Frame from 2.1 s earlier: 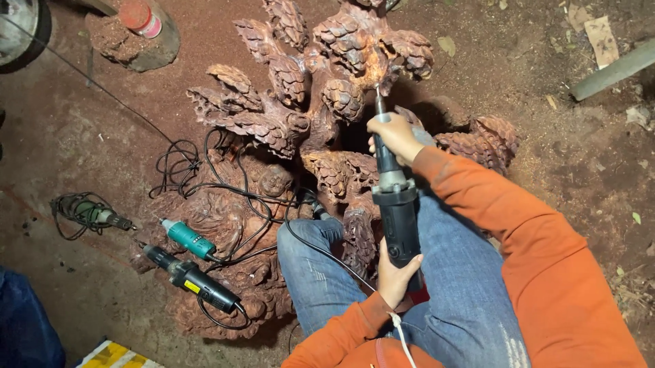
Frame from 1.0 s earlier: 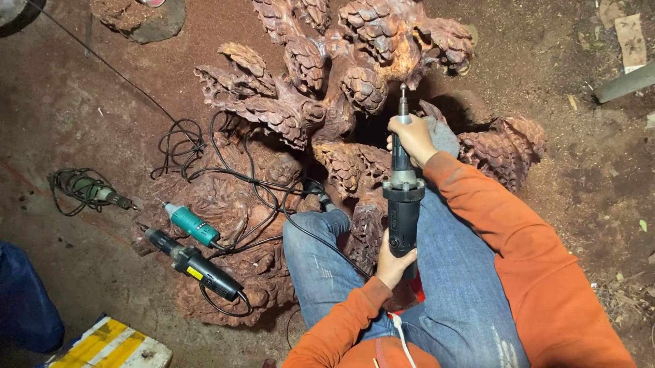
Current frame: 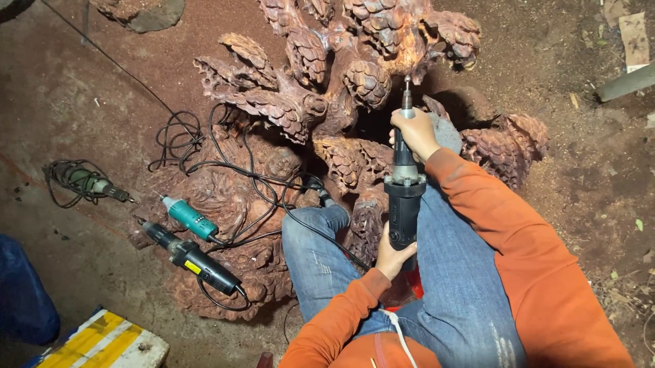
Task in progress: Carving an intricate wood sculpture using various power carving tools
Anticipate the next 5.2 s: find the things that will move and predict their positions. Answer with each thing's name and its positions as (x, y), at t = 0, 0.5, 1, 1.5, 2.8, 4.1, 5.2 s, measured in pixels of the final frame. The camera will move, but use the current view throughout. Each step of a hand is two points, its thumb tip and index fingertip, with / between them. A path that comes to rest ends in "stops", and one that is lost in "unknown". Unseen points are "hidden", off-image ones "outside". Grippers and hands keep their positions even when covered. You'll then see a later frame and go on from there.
large black and silver die grinder: (404, 186) (403, 185) (403, 184) (403, 184) (400, 171) (392, 173) (390, 176)
left hand: (419, 243)/(400, 214) (419, 242)/(400, 215) (419, 242)/(400, 213) (418, 242)/(399, 214) (417, 232)/(394, 205) (405, 234)/(379, 202) (403, 237)/(380, 207)
right hand: (394, 119)/(395, 114) (391, 118)/(391, 112) (394, 118)/(394, 113) (390, 118)/(391, 113) (390, 100)/(393, 100) (389, 98)/(393, 90) (388, 103)/(394, 96)

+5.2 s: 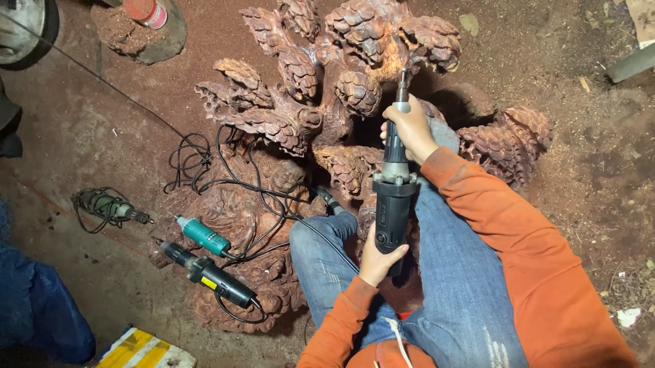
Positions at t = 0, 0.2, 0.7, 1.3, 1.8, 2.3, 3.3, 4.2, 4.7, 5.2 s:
large black and silver die grinder: (394, 184) (394, 184) (396, 183) (406, 173) (405, 174) (403, 173) (386, 160) (381, 186) (378, 194) (370, 194)
left hand: (412, 245)/(388, 215) (409, 246)/(384, 214) (408, 244)/(379, 212) (420, 234)/(395, 207) (418, 236)/(393, 208) (418, 234)/(394, 207) (381, 221)/(366, 196) (377, 247)/(361, 214) (376, 257)/(359, 222) (374, 256)/(354, 222)
right hand: (385, 112)/(392, 104) (384, 111)/(390, 104) (390, 111)/(396, 107) (397, 103)/(402, 100) (397, 104)/(399, 100) (394, 104)/(396, 101) (400, 88)/(400, 87) (389, 124)/(389, 118) (385, 134)/(384, 132) (374, 132)/(374, 130)

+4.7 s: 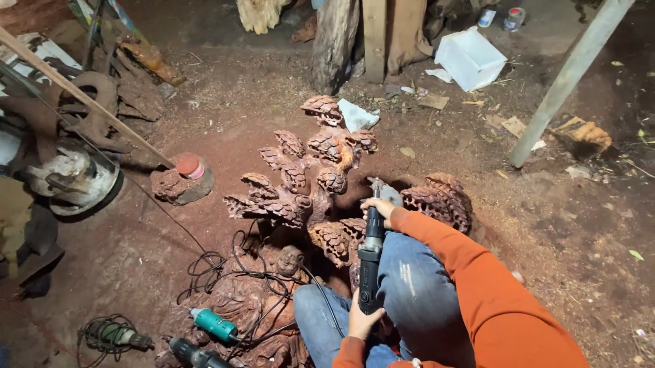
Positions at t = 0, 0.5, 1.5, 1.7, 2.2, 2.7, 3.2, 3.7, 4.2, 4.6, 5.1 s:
large black and silver die grinder: (370, 251) (364, 252) (364, 241) stops
left hand: (383, 311)/(363, 284) (381, 309)/(359, 285) (369, 296)/(357, 276) (371, 296)/(358, 278) (381, 291)/(361, 273) (380, 284)/(359, 267) (380, 279)/(357, 265) (376, 283)/(353, 268) (374, 286)/(351, 270) (372, 285)/(350, 269) (375, 277)/(354, 267)
right hand: (364, 205)/(363, 205) (356, 205)/(357, 206) (360, 202)/(360, 201) (356, 203)/(356, 203) (354, 203)/(357, 202) (355, 202)/(356, 200) stops

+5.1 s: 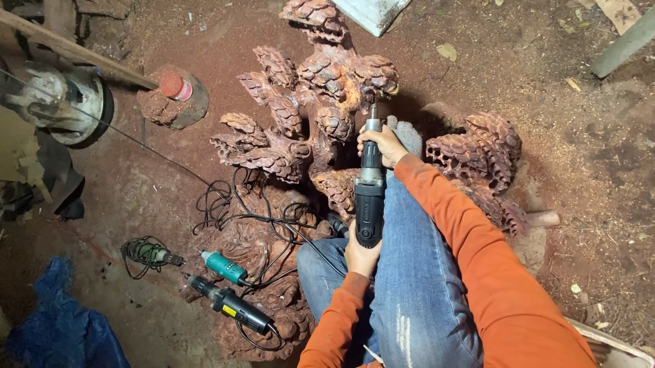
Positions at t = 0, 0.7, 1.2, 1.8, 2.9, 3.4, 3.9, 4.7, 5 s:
left hand: (382, 233)/(358, 216) (381, 236)/(360, 219) (380, 236)/(361, 219) (378, 235)/(362, 221) (378, 240)/(360, 223) (377, 240)/(361, 222) (376, 248)/(361, 224) (383, 250)/(364, 228) (382, 251)/(365, 228)
right hand: (360, 137)/(361, 130) (360, 133)/(360, 128) (362, 135)/(360, 130) (362, 138)/(361, 133) (358, 145)/(358, 140) (359, 139)/(359, 136) (361, 142)/(360, 140) (361, 147)/(362, 146) (362, 150)/(363, 148)

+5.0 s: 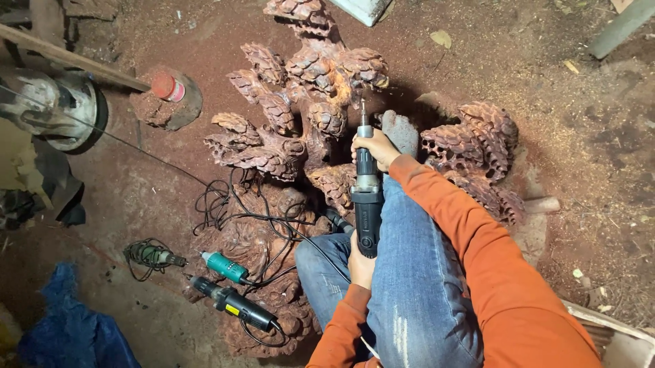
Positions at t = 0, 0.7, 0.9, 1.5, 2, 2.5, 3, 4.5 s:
left hand: (377, 245)/(359, 223) (388, 245)/(369, 230) (392, 252)/(366, 230) (393, 248)/(373, 228) stops
right hand: (353, 145)/(354, 142) (346, 150)/(348, 145) (347, 147)/(351, 134) (350, 141)/(355, 125) (349, 142)/(354, 130) (354, 140)/(359, 125) stops

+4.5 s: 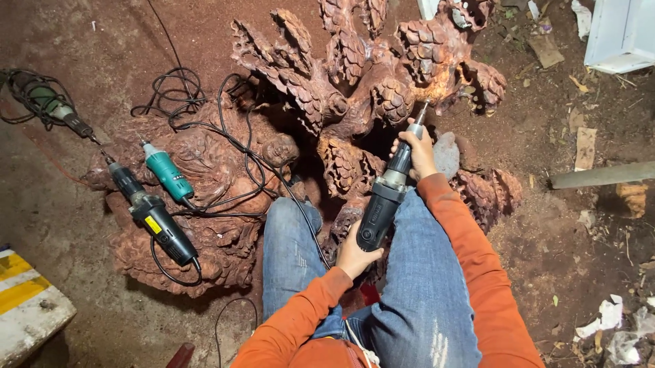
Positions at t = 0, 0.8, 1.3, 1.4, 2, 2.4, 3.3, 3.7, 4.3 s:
large black and silver die grinder: (389, 190) (380, 209) (343, 200) (337, 197) (347, 187) (348, 187) (346, 188) (346, 189) (334, 191)
left hand: (385, 249)/(368, 219) (378, 277)/(362, 242) (346, 265)/(333, 246) (341, 262)/(333, 248) (347, 240)/(338, 234) (349, 240)/(339, 235) (342, 243)/(334, 237) (344, 244)/(336, 239) (343, 250)/(338, 238)
right hand: (402, 133)/(409, 120) (388, 152)/(391, 140) (331, 138)/(337, 136) (332, 139)/(335, 136) (344, 132)/(348, 139) (346, 132)/(348, 141) (345, 136)/(345, 145) (341, 136)/(344, 142) (325, 134)/(340, 123)

